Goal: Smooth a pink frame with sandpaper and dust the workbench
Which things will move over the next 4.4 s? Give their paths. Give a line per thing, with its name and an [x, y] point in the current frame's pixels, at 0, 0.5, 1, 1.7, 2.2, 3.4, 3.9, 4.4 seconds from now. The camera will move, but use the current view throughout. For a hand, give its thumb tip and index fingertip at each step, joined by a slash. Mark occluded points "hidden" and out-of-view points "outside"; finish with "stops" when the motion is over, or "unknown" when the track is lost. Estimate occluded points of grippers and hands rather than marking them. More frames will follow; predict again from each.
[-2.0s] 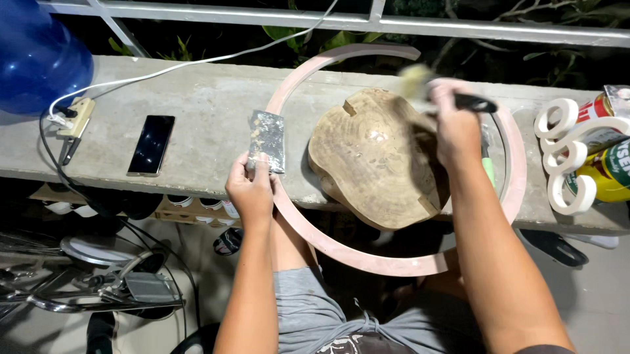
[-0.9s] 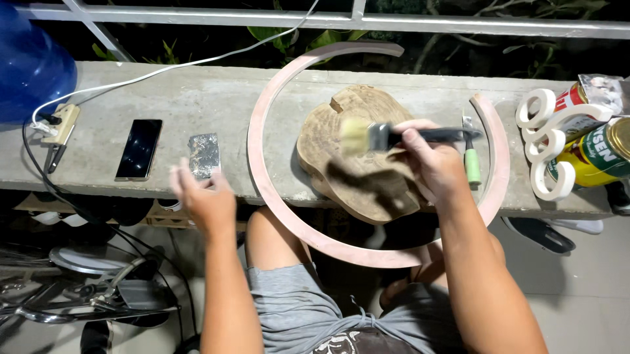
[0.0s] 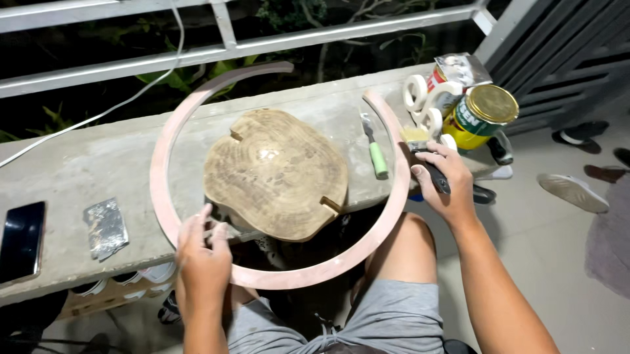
pink C-shaped ring frame: [290, 279] [290, 279] [282, 286] [285, 308] [283, 329] outside outside outside
black-handled paintbrush: [424, 157] [428, 167] [388, 144] [361, 117] [356, 115] [357, 149] [358, 144] [354, 139]
left hand: [220, 229]/[210, 208] [191, 263]/[161, 255] [169, 256]/[181, 261] [174, 268]/[202, 266] [171, 300]/[199, 294] [142, 336]/[175, 327] [133, 339]/[169, 328] [75, 333]/[124, 316]
right hand: [416, 167]/[418, 156] [423, 176]/[425, 168] [397, 153]/[388, 145] [373, 143]/[354, 133] [332, 154]/[325, 145] [356, 137]/[351, 132] [359, 145]/[349, 132] [374, 103]/[370, 81]

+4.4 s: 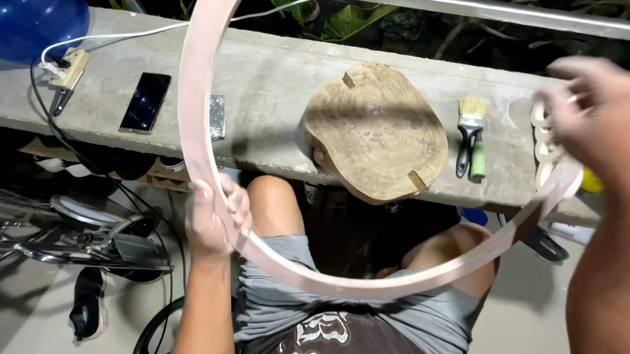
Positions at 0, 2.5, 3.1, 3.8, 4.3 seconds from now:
pink C-shaped ring frame: [320, 284] [295, 15] outside outside outside
left hand: [199, 183]/[229, 190] [355, 80]/[350, 80] [330, 101]/[326, 82] [350, 105]/[340, 90] [331, 127]/[323, 116]
right hand: [538, 92]/[547, 66] outside outside outside outside

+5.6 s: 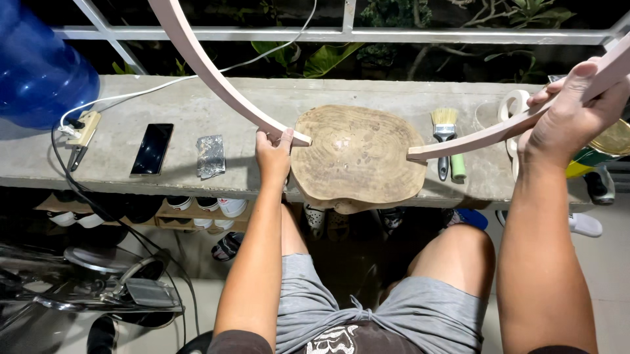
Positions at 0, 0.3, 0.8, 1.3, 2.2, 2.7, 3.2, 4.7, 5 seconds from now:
pink C-shaped ring frame: [202, 67] [208, 68] [212, 74] [217, 77] [207, 76] [216, 80] [215, 83] [212, 64] [217, 62]
left hand: [289, 130]/[278, 135] [290, 129]/[277, 133] [292, 130]/[277, 131] [292, 130]/[275, 128] [293, 133]/[273, 131] [300, 136]/[271, 131] [296, 136]/[271, 135] [277, 113]/[276, 119] [278, 113]/[274, 119]
right hand: [589, 59]/[586, 71] [527, 98]/[542, 95] [433, 143]/[450, 143] [440, 145]/[458, 146] [437, 149]/[456, 149] [435, 152]/[457, 150] [437, 152]/[459, 152] [473, 119]/[480, 129] [473, 126]/[476, 139]

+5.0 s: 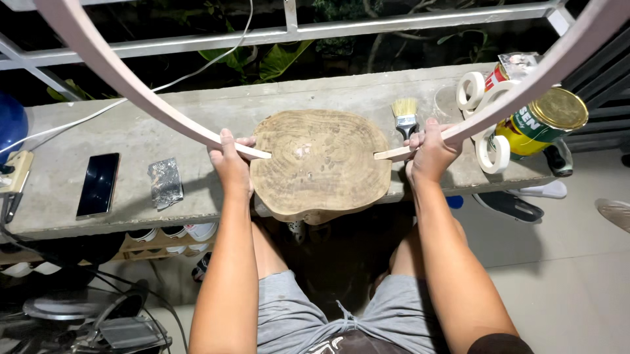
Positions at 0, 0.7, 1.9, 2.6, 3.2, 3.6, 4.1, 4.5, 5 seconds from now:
pink C-shaped ring frame: [133, 90] [107, 75] [118, 90] [109, 85] [103, 107] [103, 107] [103, 107] [103, 107] outside
notched wooden slab base: [320, 162] [320, 162] [313, 146] stops
left hand: [224, 131]/[223, 136] [249, 145]/[234, 150] [226, 134]/[217, 140] [238, 138]/[224, 146] [302, 131]/[287, 115] [311, 158]/[298, 136] [270, 189]/[264, 185] [258, 36]/[251, 24] outside
right hand: [428, 119]/[433, 133] [417, 123]/[419, 132] [403, 94]/[409, 104] [400, 112]/[432, 111] [314, 128]/[314, 109] [309, 142]/[311, 119] [318, 168]/[315, 145] [309, 36]/[325, 46] unknown

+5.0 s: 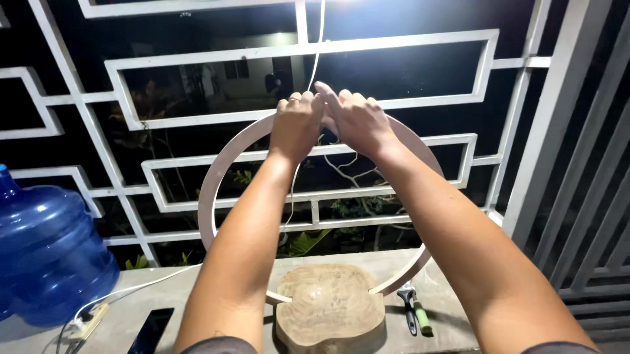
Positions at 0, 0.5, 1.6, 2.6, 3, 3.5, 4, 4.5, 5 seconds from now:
pink C-shaped ring frame: [207, 211] [213, 205] [206, 229] [218, 250] [220, 260] [202, 270] [208, 272] stops
folded grey sandpaper: [208, 333] [208, 333] [208, 333] [208, 333] [208, 333] [208, 333] [204, 327] [251, 320] [342, 324]
left hand: [319, 118]/[313, 100] [255, 138]/[247, 139] [279, 289]/[261, 295] [286, 298]/[275, 302] [282, 292]/[273, 297] [273, 298]/[258, 305] [224, 333]/[210, 331] [236, 332]/[241, 331] [333, 337]/[330, 337]
right hand: [325, 119]/[324, 85] [439, 156]/[436, 157] [400, 264]/[418, 272] [416, 253]/[426, 255] [384, 291]/[390, 295] [377, 295]/[381, 300] [350, 332]/[351, 320] [321, 347]/[319, 339] [340, 333]/[339, 328]

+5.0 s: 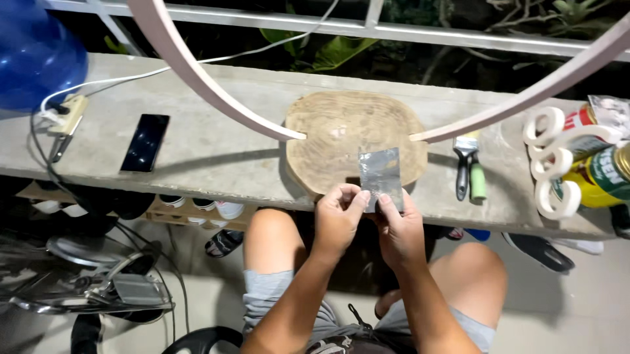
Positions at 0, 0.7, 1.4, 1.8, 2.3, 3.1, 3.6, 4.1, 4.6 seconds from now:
pink C-shaped ring frame: [197, 81] [197, 81] [197, 81] [184, 72] [214, 109] [217, 112] [207, 103] [215, 105] [217, 103]
folded grey sandpaper: [381, 177] [364, 202] [358, 158] [372, 131] [411, 116] [302, 159] [255, 160] [290, 157] [287, 156]
notched wooden slab base: [355, 141] [355, 141] [355, 141] [360, 142] [384, 147] [384, 149] stops
left hand: [368, 192]/[364, 192] [352, 193]/[340, 173] [285, 148]/[273, 144] [309, 144]/[276, 135] [333, 174]/[307, 158] [257, 156]/[259, 157] [257, 158]/[258, 159] [264, 159]/[262, 157] [264, 164]/[260, 157]
right hand: [380, 194]/[379, 186] [375, 199]/[356, 192] [363, 180]/[356, 151] [377, 150]/[378, 127] [408, 134]/[405, 114] [305, 182]/[294, 152] [283, 191]/[260, 151] [298, 186]/[279, 151] [291, 185]/[281, 148]

